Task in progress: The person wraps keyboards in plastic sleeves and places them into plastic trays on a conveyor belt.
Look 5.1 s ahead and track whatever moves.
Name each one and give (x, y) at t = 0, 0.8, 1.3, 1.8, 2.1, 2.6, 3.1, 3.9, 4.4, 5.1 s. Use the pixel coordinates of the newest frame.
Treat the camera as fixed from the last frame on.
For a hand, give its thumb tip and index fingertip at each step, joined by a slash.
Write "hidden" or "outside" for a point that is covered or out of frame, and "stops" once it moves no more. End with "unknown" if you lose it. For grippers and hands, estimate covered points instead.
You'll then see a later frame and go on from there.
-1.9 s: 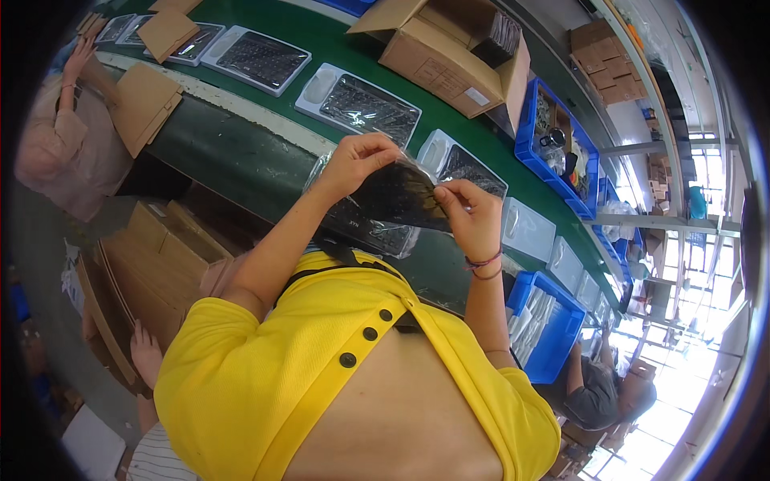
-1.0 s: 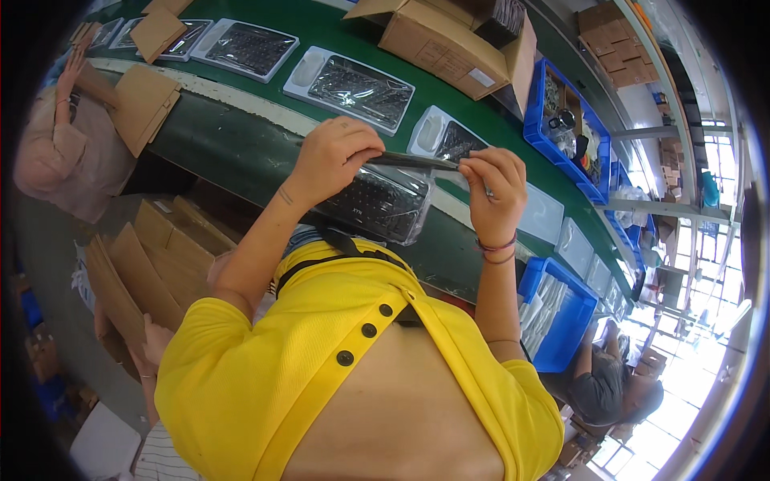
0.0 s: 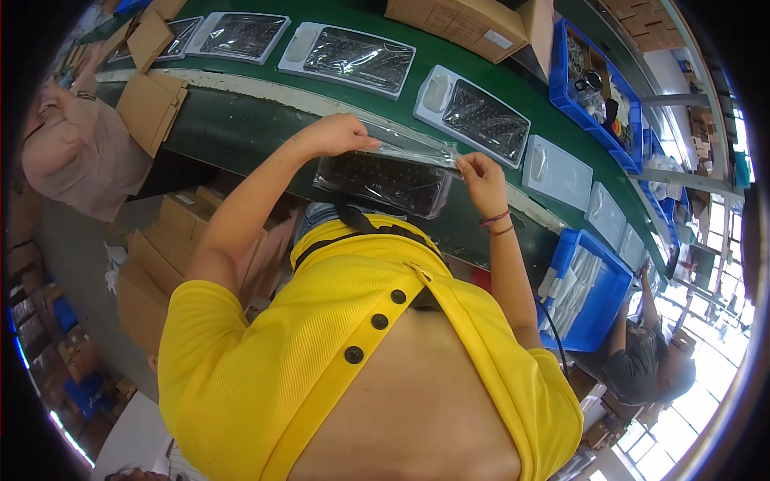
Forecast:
black keyboard in clear sleeve: (397, 148) (386, 148) (400, 140) (402, 182) (417, 183) (498, 185) (522, 164) (521, 172) (527, 175) (517, 160)
left hand: (375, 145)/(349, 148) (333, 139)/(334, 129) (344, 67)/(357, 81) (337, 109)/(355, 121) (371, 105)/(382, 121) (503, 135)/(492, 141) (536, 127)/(529, 136) (512, 142)/(498, 143) (505, 189)/(514, 142) (493, 178)/(507, 129)
right hand: (459, 164)/(461, 164) (453, 164)/(455, 154) (505, 122)/(493, 118) (513, 160)/(491, 161) (507, 168)/(500, 175) (553, 166)/(544, 171) (555, 155)/(554, 157) (554, 179)/(556, 179) (563, 181)/(562, 180) (537, 173)/(559, 166)

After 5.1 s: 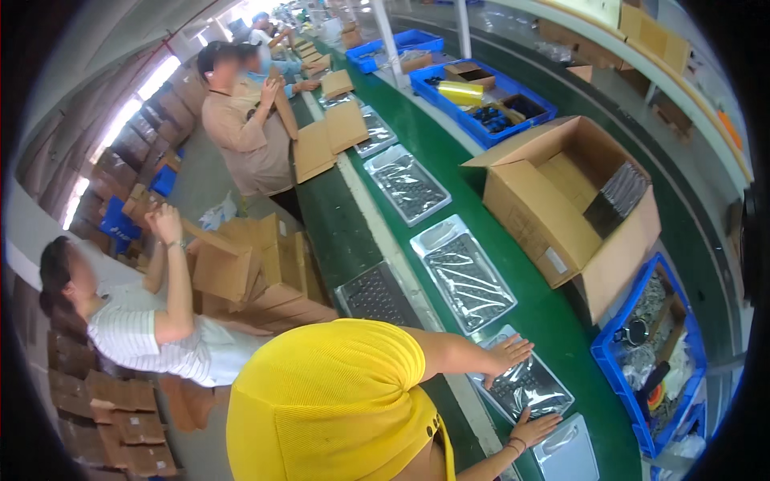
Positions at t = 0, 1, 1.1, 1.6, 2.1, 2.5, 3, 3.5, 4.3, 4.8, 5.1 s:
black keyboard in clear sleeve: (526, 387) (485, 364) stops
black keyboard in clear sleeve: (378, 301) (388, 321) (388, 327) (400, 334) (398, 337) (389, 336) (391, 306) (389, 328) (399, 331) (407, 329) (404, 352)
left hand: (483, 388)/(529, 351) (173, 364)/(159, 381) (309, 266)/(323, 275) (419, 304)/(422, 301) (415, 303)/(415, 299) (409, 315)/(416, 308) (381, 291)/(385, 288) (382, 316)/(383, 311) (380, 311)/(389, 311) (409, 266)/(412, 268) (404, 278)/(409, 287)
right hand: (534, 409)/(562, 413) (412, 338)/(430, 321) (422, 336)/(440, 323) (448, 333)/(451, 334) (440, 350)/(446, 347) (434, 356)/(437, 349) (412, 343)/(410, 340) (418, 365)/(419, 361) (430, 374)/(432, 366) (481, 366)/(482, 356) (494, 379)/(495, 371)

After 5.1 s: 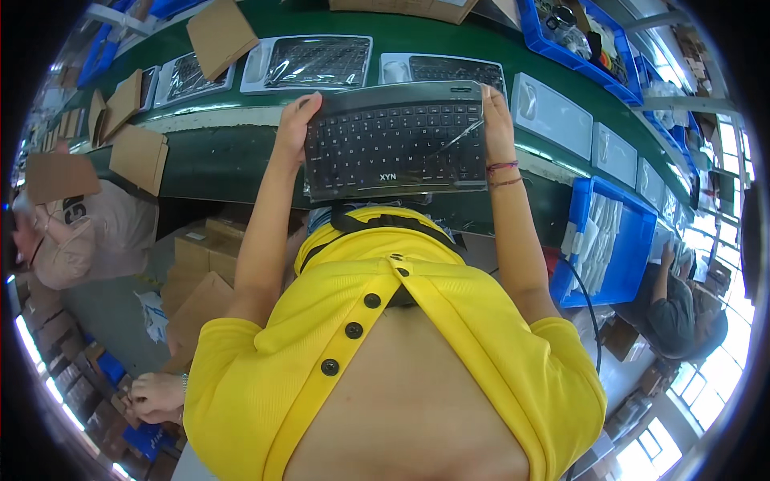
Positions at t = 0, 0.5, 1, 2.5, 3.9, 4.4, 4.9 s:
black keyboard in clear sleeve: (396, 141) (440, 133) (514, 144) (568, 112) (531, 121) stops
black keyboard in clear sleeve: (347, 168) (347, 168) (347, 168) (347, 168) (347, 168) (347, 168) (375, 167)
left hand: (316, 94)/(328, 99) (345, 98)/(353, 106) (429, 91)/(427, 103) (514, 93)/(498, 94) (406, 142)/(387, 113) (402, 154)/(392, 122) (350, 133)/(336, 113)
right hand: (483, 89)/(474, 87) (498, 111)/(499, 97) (528, 139)/(518, 135) (565, 124)/(566, 130) (468, 115)/(476, 93) (218, 182)/(178, 178) (408, 142)/(406, 125)

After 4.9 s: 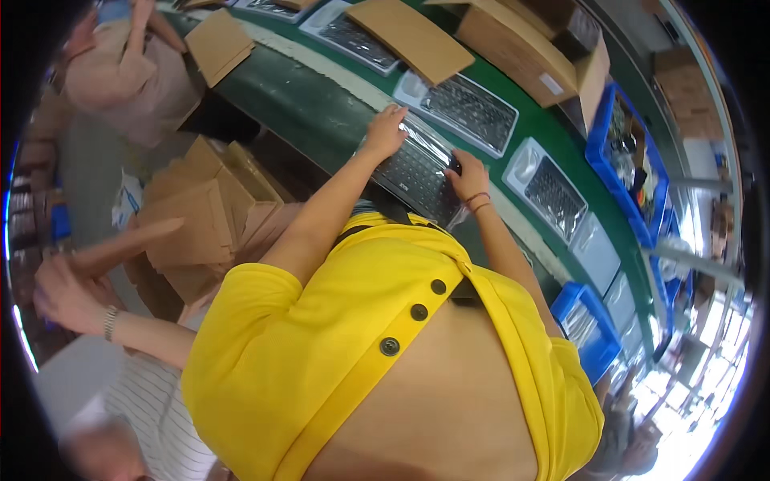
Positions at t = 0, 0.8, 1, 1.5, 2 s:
black keyboard in clear sleeve: (415, 171) (439, 173) (447, 159) (444, 178) (435, 192)
left hand: (407, 133)/(406, 110) (438, 152)/(440, 146) (442, 151)/(442, 146) (445, 165)/(443, 161) (443, 173)/(439, 170)
right hand: (450, 169)/(456, 153) (489, 179)/(494, 176) (492, 181)/(495, 179) (495, 195)/(497, 191) (584, 5)/outside

